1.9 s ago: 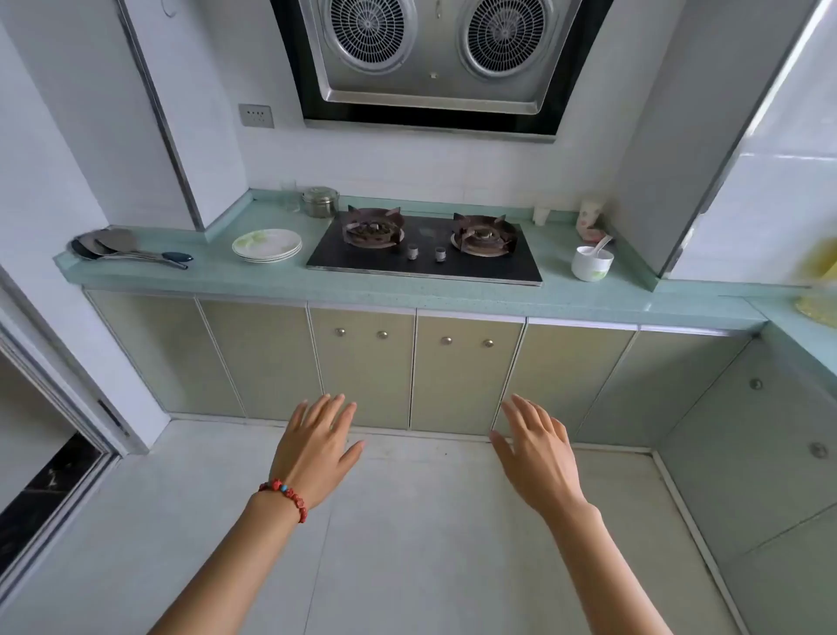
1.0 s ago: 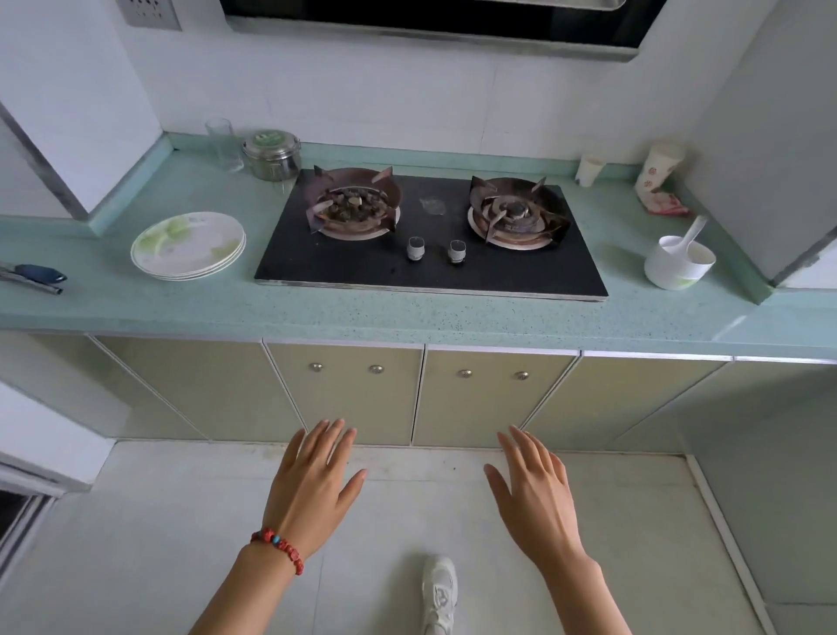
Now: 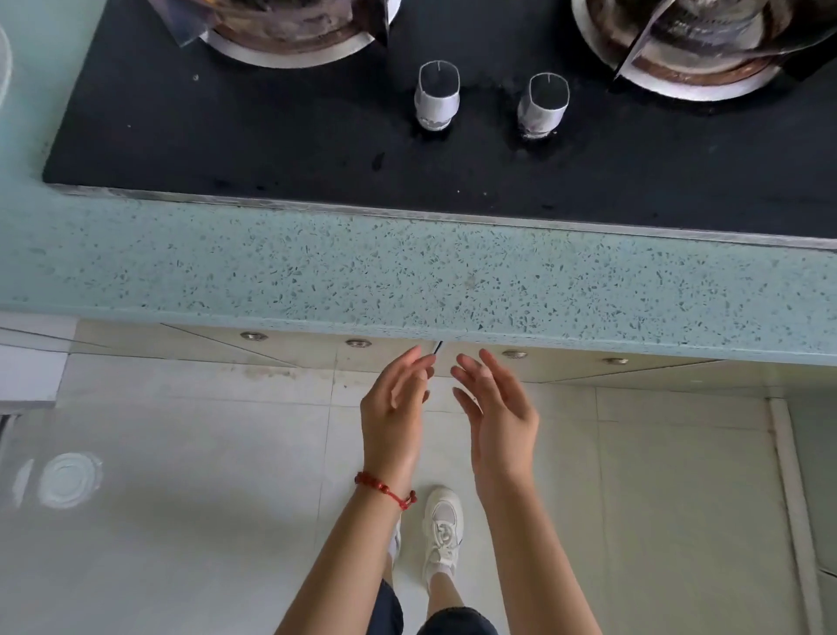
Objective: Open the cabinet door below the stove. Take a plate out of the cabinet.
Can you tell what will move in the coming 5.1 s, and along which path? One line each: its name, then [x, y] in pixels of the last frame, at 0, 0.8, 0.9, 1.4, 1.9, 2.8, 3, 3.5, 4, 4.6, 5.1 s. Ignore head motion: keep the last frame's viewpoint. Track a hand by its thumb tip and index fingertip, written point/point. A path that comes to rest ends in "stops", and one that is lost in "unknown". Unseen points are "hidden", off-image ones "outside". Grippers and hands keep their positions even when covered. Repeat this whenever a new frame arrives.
olive cabinet door with silver trim: [320, 348] [311, 351] [304, 357] [278, 368] [272, 378] [239, 395] [226, 395] [190, 421] stops
olive cabinet door with silver trim: [556, 365] [571, 368] [585, 375] [603, 405] [607, 441] [641, 514] [683, 519] stops
left hand: [423, 368]/[428, 348] [434, 370]/[426, 366] [428, 390]/[424, 390] [389, 481]/[383, 492] [321, 569]/[311, 583] outside outside outside/[314, 608] [412, 503]/[401, 457] [432, 384]/[426, 358] [452, 328]/[447, 307]
right hand: [477, 370]/[474, 351] [464, 381]/[471, 380] [468, 403]/[473, 402] [499, 509]/[523, 535] [541, 576]/[561, 608] outside outside outside/[560, 619] [541, 491]/[554, 468] [504, 389]/[514, 378] [501, 329]/[508, 320]

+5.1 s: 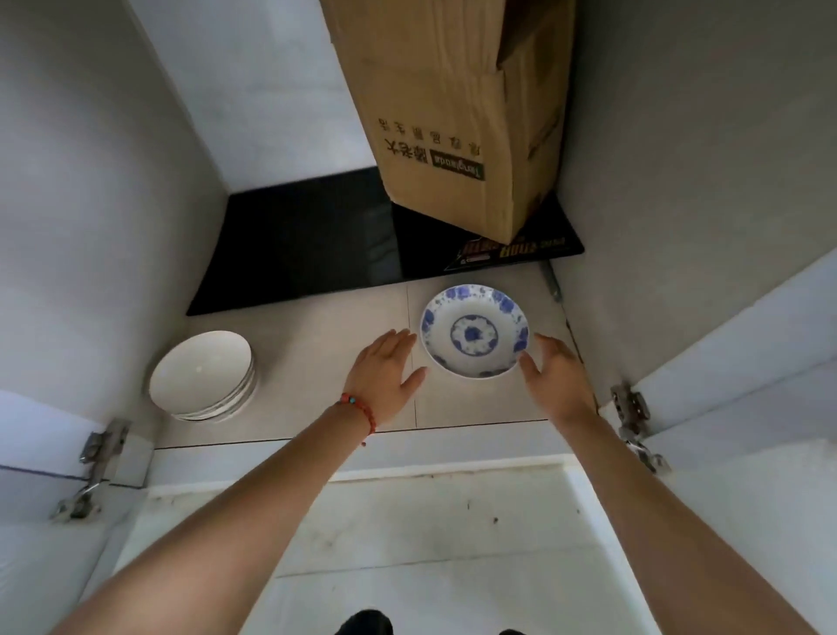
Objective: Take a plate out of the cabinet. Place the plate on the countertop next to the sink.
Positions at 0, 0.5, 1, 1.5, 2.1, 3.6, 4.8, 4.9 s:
blue and white floral plate: [473, 331] [473, 331] [470, 341] [474, 395] [568, 561] hidden hidden hidden
left hand: [424, 365]/[410, 330] [428, 331]/[426, 325] [430, 342]/[433, 331] [408, 396]/[414, 372] [399, 543]/[413, 477] unknown
right hand: [520, 352]/[528, 337] [533, 337]/[536, 326] [520, 345]/[515, 345] [539, 409]/[534, 393] [707, 593]/[704, 554] unknown

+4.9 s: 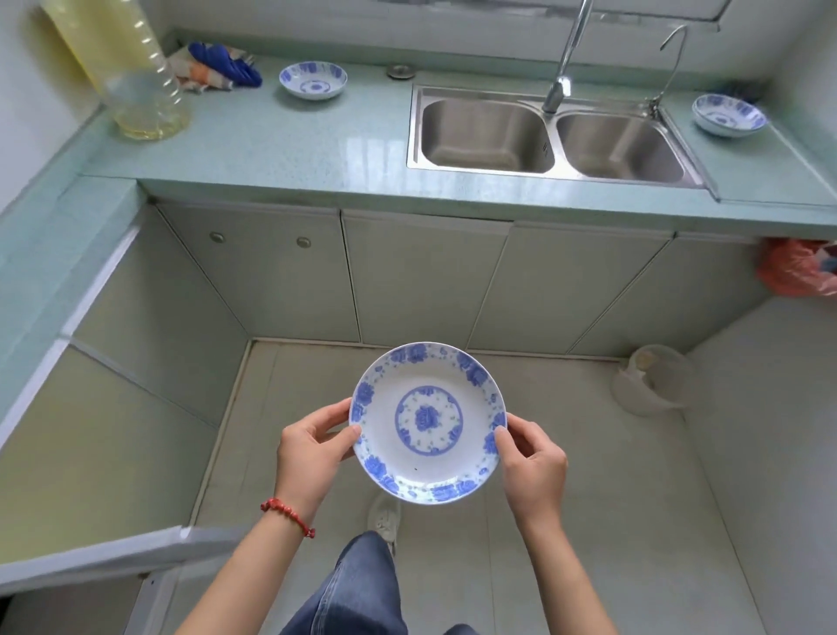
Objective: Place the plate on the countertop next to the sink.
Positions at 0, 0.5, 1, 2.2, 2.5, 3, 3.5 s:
blue and white floral plate: [428, 422] [445, 263] [429, 201] [297, 139] [306, 129] [305, 135] [305, 126]
left hand: [359, 426]/[359, 398] [393, 268]/[393, 244] [387, 222]/[380, 202] [258, 149]/[251, 136] [268, 136]/[264, 123] [269, 140]/[267, 133] [270, 133]/[268, 125]
right hand: [496, 429]/[494, 414] [499, 273]/[497, 253] [471, 193]/[467, 176] [338, 138]/[332, 127] [344, 129]/[340, 121] [339, 134]/[339, 130] [337, 124]/[338, 122]

